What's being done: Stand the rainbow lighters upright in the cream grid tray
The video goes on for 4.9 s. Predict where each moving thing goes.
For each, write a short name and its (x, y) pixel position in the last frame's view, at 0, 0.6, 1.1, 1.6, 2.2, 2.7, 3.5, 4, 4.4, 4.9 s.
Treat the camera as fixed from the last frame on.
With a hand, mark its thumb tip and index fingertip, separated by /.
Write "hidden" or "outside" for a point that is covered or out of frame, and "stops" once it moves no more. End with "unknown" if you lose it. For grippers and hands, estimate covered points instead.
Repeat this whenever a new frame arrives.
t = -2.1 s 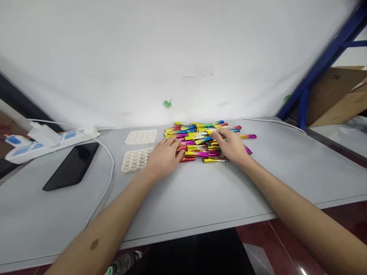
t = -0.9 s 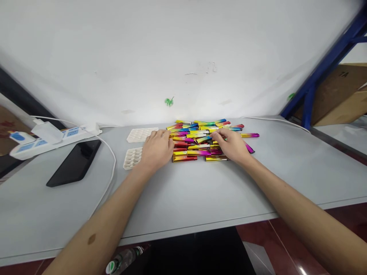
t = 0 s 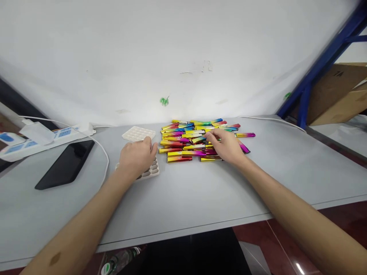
cream grid tray: (139, 167) (183, 189) (185, 184) stops
cream grid tray: (139, 134) (139, 134) (138, 135) (132, 138) stops
gold and silver lighter: hidden hidden hidden hidden (198, 141) (195, 140) (191, 137) (225, 130) (220, 137) (217, 136)
left hand: (154, 145)/(148, 150) (206, 161)/(200, 163) (145, 136)/(146, 137) (142, 137)/(137, 137) (192, 148)/(192, 141) (192, 148)/(197, 146) (178, 139)/(182, 138) (181, 144)/(183, 140) (181, 145)/(186, 142) (183, 147)/(186, 146)
right hand: (208, 133)/(207, 142) (206, 135)/(208, 144) (203, 147)/(201, 145) (205, 146)/(200, 143) (204, 135)/(204, 132) (196, 139)/(188, 141) (198, 139)/(197, 141) (225, 115)/(223, 127) (217, 119)/(211, 130) (220, 120)/(210, 139)

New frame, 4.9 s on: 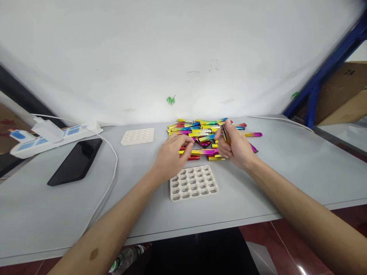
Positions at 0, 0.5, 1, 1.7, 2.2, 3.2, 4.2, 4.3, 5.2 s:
cream grid tray: (193, 183) (193, 183) (193, 183) (193, 183) (195, 180) (203, 180) (200, 179) stops
gold and silver lighter: (225, 134) (229, 134) (230, 134) (234, 130) (219, 136) (185, 162) stops
magenta and gold lighter: (205, 152) (205, 152) (205, 152) (205, 152) (205, 152) hidden (212, 136) (216, 137) (226, 137)
left hand: (190, 145)/(194, 144) (192, 147)/(195, 148) (192, 148)/(194, 149) (183, 168)/(180, 162) (186, 203)/(183, 171) (195, 199)/(180, 174) (193, 196)/(178, 173) stops
right hand: (229, 118)/(218, 138) (227, 121)/(232, 143) (228, 120)/(232, 143) (233, 117)/(238, 140) (219, 126)/(219, 141) (193, 155)/(193, 155) (212, 133)/(211, 137) (211, 133)/(215, 138) (222, 124)/(228, 143)

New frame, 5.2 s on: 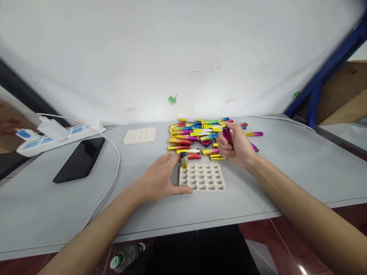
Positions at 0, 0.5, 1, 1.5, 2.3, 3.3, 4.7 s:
magenta and gold lighter: (228, 136) (228, 135) (224, 140) (200, 155) (193, 160) (187, 165) (187, 165)
red and gold lighter: (191, 156) (191, 156) (191, 156) hidden hidden hidden (223, 135)
left hand: (194, 192)/(180, 171) (194, 191)/(181, 171) (193, 182)/(178, 173) (189, 172)/(188, 170) (192, 171)/(184, 175) (189, 172)/(181, 175) (188, 172)/(176, 178)
right hand: (224, 123)/(230, 141) (225, 122)/(230, 141) (220, 128)/(226, 146) (199, 153)/(200, 156) (192, 163)/(193, 157) (199, 154)/(199, 155) (225, 118)/(218, 132)

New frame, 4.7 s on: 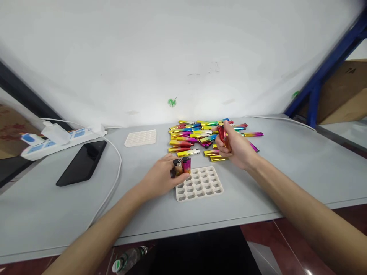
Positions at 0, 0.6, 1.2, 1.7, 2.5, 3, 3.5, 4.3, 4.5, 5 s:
red and gold lighter: (222, 136) (227, 138) (223, 143) (215, 145) (197, 163) (194, 163) stops
yellow and silver lighter: (188, 153) (188, 153) (188, 153) (188, 153) (188, 153) (188, 153) (192, 151) (215, 142) (221, 139) (224, 138)
right hand: (224, 120)/(218, 133) (223, 127)/(227, 143) (218, 132)/(222, 148) (214, 132)/(206, 148) (195, 164)/(193, 157) (201, 149)/(198, 150) (199, 152)/(201, 149) (214, 127)/(210, 137) (221, 122)/(219, 144) (221, 129)/(225, 143)

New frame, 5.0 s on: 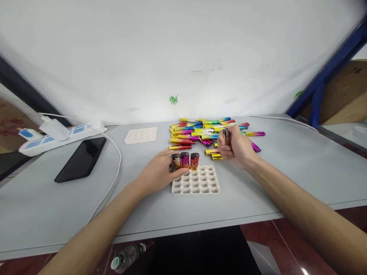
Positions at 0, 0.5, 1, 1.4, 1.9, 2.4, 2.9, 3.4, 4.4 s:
yellow and silver lighter: (227, 137) (224, 139) (222, 140) (202, 154) (203, 158) (204, 160) (199, 157) stops
left hand: (190, 170)/(177, 171) (189, 168)/(184, 159) (186, 163)/(181, 163) (186, 164)/(183, 161) (186, 164)/(184, 161) (187, 167)/(182, 164) (186, 169)/(177, 171) (183, 166)/(172, 169) (182, 165)/(172, 169)
right hand: (223, 127)/(226, 142) (221, 127)/(222, 146) (223, 124)/(214, 142) (204, 151)/(204, 152) (203, 153)/(204, 154) (204, 160)/(205, 160) (218, 152)/(215, 153) (214, 157)/(214, 153) (213, 139)/(210, 144)

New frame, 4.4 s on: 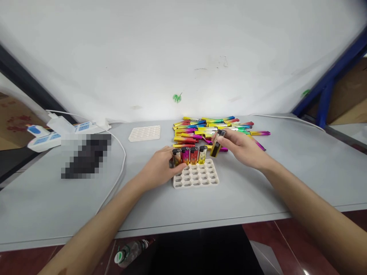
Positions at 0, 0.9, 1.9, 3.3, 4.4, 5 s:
gold metallic lighter: (217, 144) (234, 135) (232, 137) (211, 154) stops
magenta and gold lighter: hidden (217, 148) (217, 148) hidden (231, 129) (232, 134)
left hand: (186, 164)/(176, 167) (186, 164)/(175, 168) (186, 164)/(174, 169) (186, 165)/(174, 168) (177, 166)/(176, 166) (193, 189)/(186, 169)
right hand: (218, 138)/(214, 143) (236, 118)/(231, 139) (229, 126)/(234, 143) (211, 157)/(211, 152) (230, 125)/(229, 129) (227, 126)/(233, 132)

